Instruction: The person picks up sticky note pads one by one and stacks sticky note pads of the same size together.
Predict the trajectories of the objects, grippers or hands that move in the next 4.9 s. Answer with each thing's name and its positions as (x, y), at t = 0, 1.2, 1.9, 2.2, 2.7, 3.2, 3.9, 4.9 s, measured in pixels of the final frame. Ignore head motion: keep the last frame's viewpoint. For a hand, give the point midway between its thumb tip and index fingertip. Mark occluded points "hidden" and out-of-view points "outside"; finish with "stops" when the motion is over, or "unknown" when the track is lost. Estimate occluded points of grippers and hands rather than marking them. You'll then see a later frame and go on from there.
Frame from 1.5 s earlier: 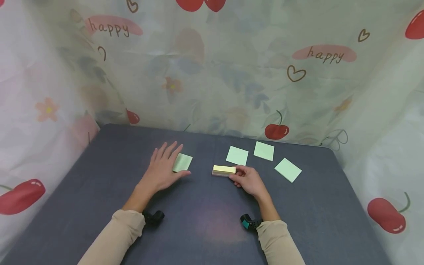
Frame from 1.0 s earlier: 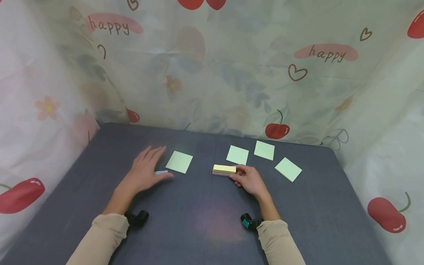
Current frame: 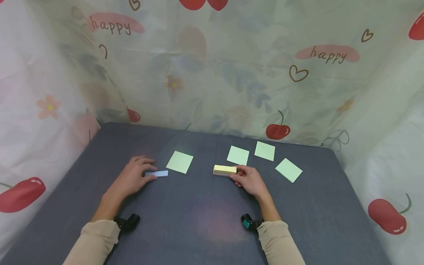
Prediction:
narrow blue sticky note pad: (156, 174) (161, 163) (187, 155) (198, 156) (209, 159) (216, 160) (220, 160) (227, 168)
left hand: (158, 173) (162, 162) (188, 155) (199, 156) (210, 158) (217, 160) (217, 158) (227, 167)

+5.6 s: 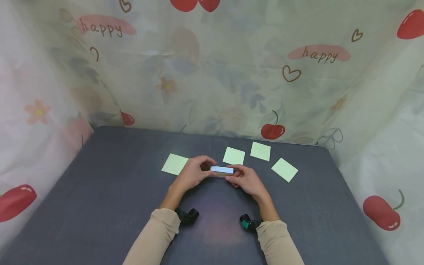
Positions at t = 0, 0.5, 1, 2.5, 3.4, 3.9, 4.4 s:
left hand: (217, 168) (214, 168) (214, 167) (222, 149) (227, 153) stops
right hand: (226, 171) (228, 169) (228, 169) (238, 156) (237, 157) (233, 155) (235, 153)

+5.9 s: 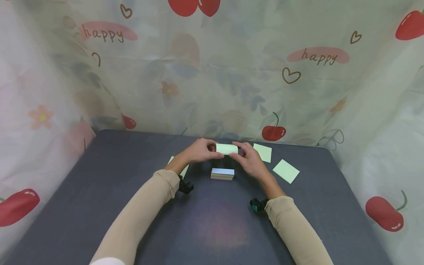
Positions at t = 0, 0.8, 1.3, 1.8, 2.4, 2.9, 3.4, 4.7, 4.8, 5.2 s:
square green sticky note pad: (227, 149) (226, 147) (225, 149) (223, 151) (223, 157) stops
right hand: (230, 148) (230, 146) (230, 150) (230, 153) (228, 159) (229, 159) (230, 157) (251, 152) (251, 151) (255, 150)

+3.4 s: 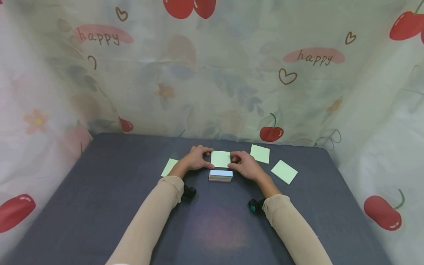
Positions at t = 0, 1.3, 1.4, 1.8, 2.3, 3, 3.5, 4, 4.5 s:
square green sticky note pad: (260, 154) (260, 154) (260, 154) (259, 153) (257, 154) (258, 155) (254, 152) (246, 148) (240, 151)
right hand: (228, 158) (249, 153) (249, 152) (253, 151) (256, 153) (257, 153) (254, 152) (245, 148) (242, 146)

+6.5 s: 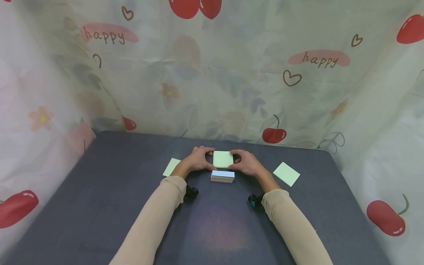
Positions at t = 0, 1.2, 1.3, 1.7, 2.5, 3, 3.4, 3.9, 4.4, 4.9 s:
square green sticky note pad: (286, 174) (286, 174) (286, 174) (286, 174) (286, 174) (286, 174) (283, 173) (281, 175) (278, 175) (274, 172)
right hand: (228, 159) (236, 153) (238, 152) (247, 154) (270, 162) (276, 168) (280, 170) (278, 169) (278, 166) (274, 164)

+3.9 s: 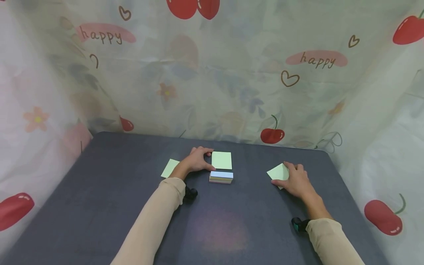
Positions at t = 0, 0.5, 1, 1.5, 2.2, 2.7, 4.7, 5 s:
square green sticky note pad: (280, 175) (277, 175) (273, 172) (264, 164) (255, 162) (251, 158) (240, 155) (241, 151)
right hand: (276, 169) (276, 166) (273, 164) (263, 162) (256, 160) (255, 154) (240, 154) (240, 154)

